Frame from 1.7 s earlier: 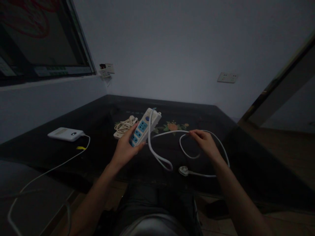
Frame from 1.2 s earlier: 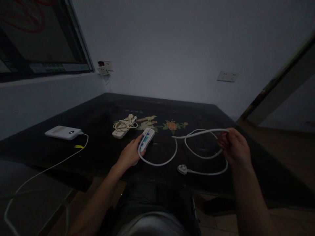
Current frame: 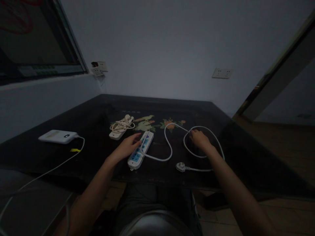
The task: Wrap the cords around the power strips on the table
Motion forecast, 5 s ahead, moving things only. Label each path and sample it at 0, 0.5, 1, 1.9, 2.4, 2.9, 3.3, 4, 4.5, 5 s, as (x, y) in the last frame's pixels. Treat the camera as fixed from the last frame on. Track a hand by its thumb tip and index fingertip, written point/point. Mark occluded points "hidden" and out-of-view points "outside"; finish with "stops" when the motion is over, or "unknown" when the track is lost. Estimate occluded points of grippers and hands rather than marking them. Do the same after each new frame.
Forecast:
left hand: (141, 140)/(141, 134) (169, 161)/(172, 154) (166, 159)/(170, 152) (210, 152)/(216, 155) (225, 92)/(217, 95) (257, 17)/(236, 37) outside (187, 54)/(188, 62) (182, 84)/(184, 88) (171, 108)/(169, 103)
right hand: (191, 136)/(190, 132) (193, 140)/(194, 138) (214, 158)/(215, 157) (197, 172)/(188, 169) (212, 175)/(199, 170) (195, 142)/(200, 126) (197, 127)/(192, 129) (197, 123)/(197, 123) (200, 134)/(198, 133) (219, 160)/(214, 150)

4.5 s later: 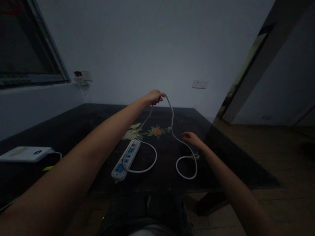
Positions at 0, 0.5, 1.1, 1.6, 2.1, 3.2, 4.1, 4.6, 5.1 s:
white power strip with blue sockets and cord: (127, 160) (127, 160) (127, 160) (127, 160) (127, 160) (131, 159) (138, 154) (138, 155) (140, 156)
left hand: (163, 95)/(166, 98) (157, 116)/(155, 111) (184, 146)/(189, 144) (191, 143)/(190, 145) (189, 145)/(193, 144) (129, 158)/(132, 153) (135, 157)/(136, 149) stops
right hand: (183, 139)/(182, 138) (200, 162)/(196, 153) (200, 158)/(199, 153) (178, 160)/(181, 157) (189, 175)/(181, 172) (130, 161)/(133, 152) (147, 178)/(146, 183) (146, 179)/(141, 174) (145, 175)/(140, 175)

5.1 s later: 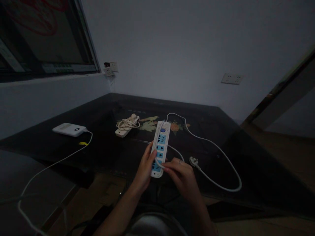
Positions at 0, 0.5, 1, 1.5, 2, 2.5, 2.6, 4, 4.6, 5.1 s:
white power strip with blue sockets and cord: (160, 148) (162, 150) (160, 150) (159, 149) (158, 149) (156, 146) (155, 146) (150, 143) (147, 143) (147, 143)
left hand: (156, 149)/(155, 142) (159, 151)/(159, 143) (158, 151)/(156, 144) (157, 149)/(158, 146) (156, 149)/(157, 146) (153, 148)/(154, 142) (152, 147)/(154, 142) (146, 145)/(151, 143) (141, 145)/(151, 146) (141, 144)/(150, 148)
right hand: (165, 168)/(160, 167) (167, 169)/(162, 168) (171, 165)/(173, 167) (165, 174)/(164, 175) (165, 175)/(166, 176) (171, 162)/(171, 164) (171, 161)/(171, 163) (169, 154)/(168, 157) (173, 153)/(172, 161) (174, 153)/(176, 161)

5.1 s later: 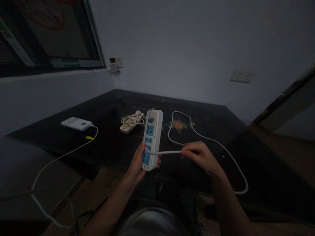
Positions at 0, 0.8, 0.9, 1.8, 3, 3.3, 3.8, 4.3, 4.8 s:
white power strip with blue sockets and cord: (152, 140) (180, 160) (178, 163) (156, 143) (153, 136) (153, 136) (153, 135) (154, 137) (155, 136)
left hand: (146, 141)/(155, 145) (162, 163)/(171, 158) (165, 167)/(171, 160) (157, 147)/(154, 141) (151, 138)/(151, 139) (153, 140)/(153, 138) (153, 141)/(154, 140) (153, 142)/(156, 143) (157, 144)/(155, 142)
right hand: (180, 152)/(181, 160) (170, 144)/(176, 143) (168, 143)/(173, 142) (155, 134)/(158, 136) (151, 146)/(155, 144) (153, 146)/(155, 144) (153, 146)/(154, 145) (154, 146)/(155, 146) (156, 143)/(154, 147)

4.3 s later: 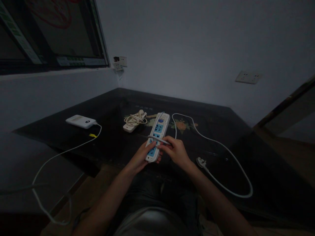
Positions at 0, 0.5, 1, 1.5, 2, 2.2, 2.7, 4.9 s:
left hand: (157, 141)/(159, 143) (160, 144)/(159, 142) (161, 146)/(159, 144) (159, 145)/(160, 145) (154, 143)/(160, 148) (154, 142)/(160, 149) (149, 144)/(157, 149) (133, 155)/(151, 159)
right hand: (158, 146)/(159, 146) (161, 143)/(158, 147) (155, 147)/(152, 151) (163, 144)/(161, 149) (162, 150)/(163, 155) (161, 152)/(162, 157) (163, 154)/(167, 160) unknown

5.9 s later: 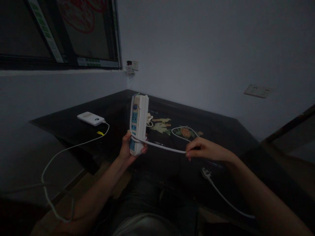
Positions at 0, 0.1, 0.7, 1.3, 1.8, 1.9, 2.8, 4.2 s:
white power strip with blue sockets and cord: (139, 125) (141, 126) (188, 179) (182, 165) (170, 147) (171, 141) (166, 138) (163, 139)
left hand: (132, 130)/(145, 132) (133, 134)/(148, 138) (169, 189)/(168, 176) (169, 173)/(168, 162) (166, 158)/(164, 146) (164, 152)/(161, 141) (163, 147)/(158, 142) (155, 137)/(165, 146)
right hand: (184, 156)/(189, 162) (184, 152)/(188, 158) (178, 147)/(180, 146) (165, 149)/(168, 149) (172, 146)/(172, 147) (173, 146)/(170, 144) (170, 147)/(162, 139) (171, 153)/(166, 151)

